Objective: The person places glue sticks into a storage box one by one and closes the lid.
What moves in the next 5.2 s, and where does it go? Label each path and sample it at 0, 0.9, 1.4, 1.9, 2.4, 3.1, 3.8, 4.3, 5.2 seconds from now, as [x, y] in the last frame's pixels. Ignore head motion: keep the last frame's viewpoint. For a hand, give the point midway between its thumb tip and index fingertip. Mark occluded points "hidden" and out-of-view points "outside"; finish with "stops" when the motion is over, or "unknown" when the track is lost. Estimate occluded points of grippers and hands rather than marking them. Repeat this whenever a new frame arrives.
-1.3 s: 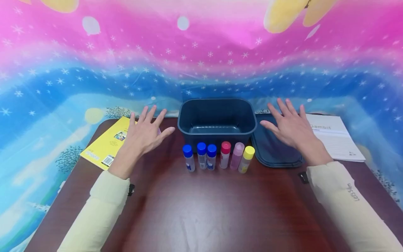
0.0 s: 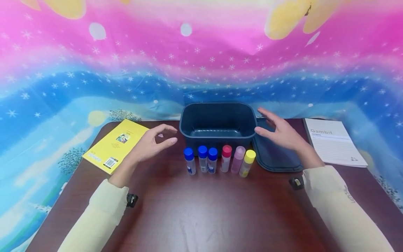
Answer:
blue-capped glue stick: [190, 161] [190, 161] [188, 161] [185, 156] [178, 145] [174, 128] [188, 118] [195, 116] [206, 115]
left hand: [178, 136] [193, 155] [190, 153] [186, 148] [173, 134] [161, 116] [181, 108] [193, 105] [210, 104]

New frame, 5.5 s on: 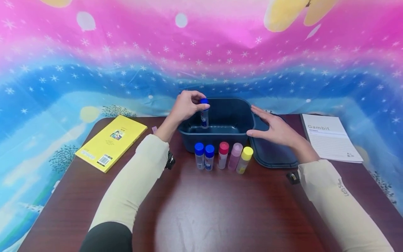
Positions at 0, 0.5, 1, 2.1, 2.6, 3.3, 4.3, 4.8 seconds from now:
blue-capped glue stick: [200, 156] [200, 156] [200, 156] [200, 156] [200, 156] [200, 156] [198, 156] [192, 145]
left hand: [210, 102] [212, 106] [211, 106] [204, 104] [200, 114] [201, 141] [202, 149] [191, 136]

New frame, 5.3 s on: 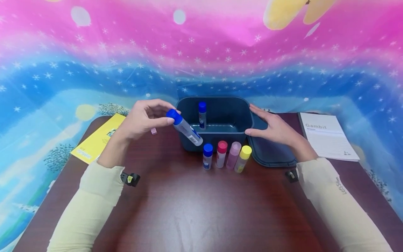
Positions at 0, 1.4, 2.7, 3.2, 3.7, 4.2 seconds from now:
blue-capped glue stick: [185, 127] [198, 117] [205, 121] stops
left hand: [176, 116] [197, 106] [208, 116] [207, 115] [206, 113] [202, 116]

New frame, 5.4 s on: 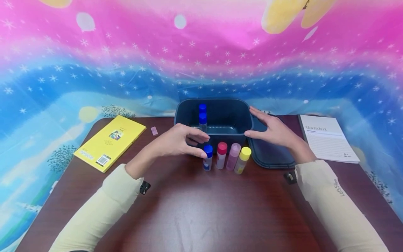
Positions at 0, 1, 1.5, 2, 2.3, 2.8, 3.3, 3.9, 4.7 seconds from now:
blue-capped glue stick: [208, 158] [206, 156] [204, 146] [198, 132] [196, 122] [194, 119] [197, 122] [200, 126] [199, 127]
left hand: [210, 147] [210, 151] [203, 136] [191, 119] [183, 110] [190, 108] [199, 117] [203, 125] [203, 126]

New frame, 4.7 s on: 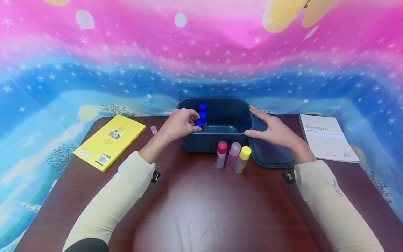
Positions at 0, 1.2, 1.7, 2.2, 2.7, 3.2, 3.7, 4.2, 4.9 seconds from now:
yellow-capped glue stick: [243, 160] [243, 160] [243, 160] [243, 160] [243, 160] [243, 160] [243, 160] [245, 158] [263, 136]
left hand: [203, 125] [202, 123] [193, 110] [184, 105] [180, 105] [180, 107] stops

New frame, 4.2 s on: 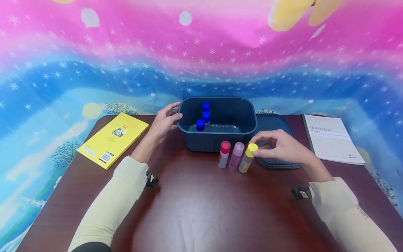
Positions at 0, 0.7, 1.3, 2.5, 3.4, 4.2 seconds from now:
yellow-capped glue stick: [248, 158] [267, 137] [270, 121] [234, 113] [224, 114] [224, 116]
right hand: [255, 149] [282, 125] [295, 111] [242, 100] [227, 102] [226, 105]

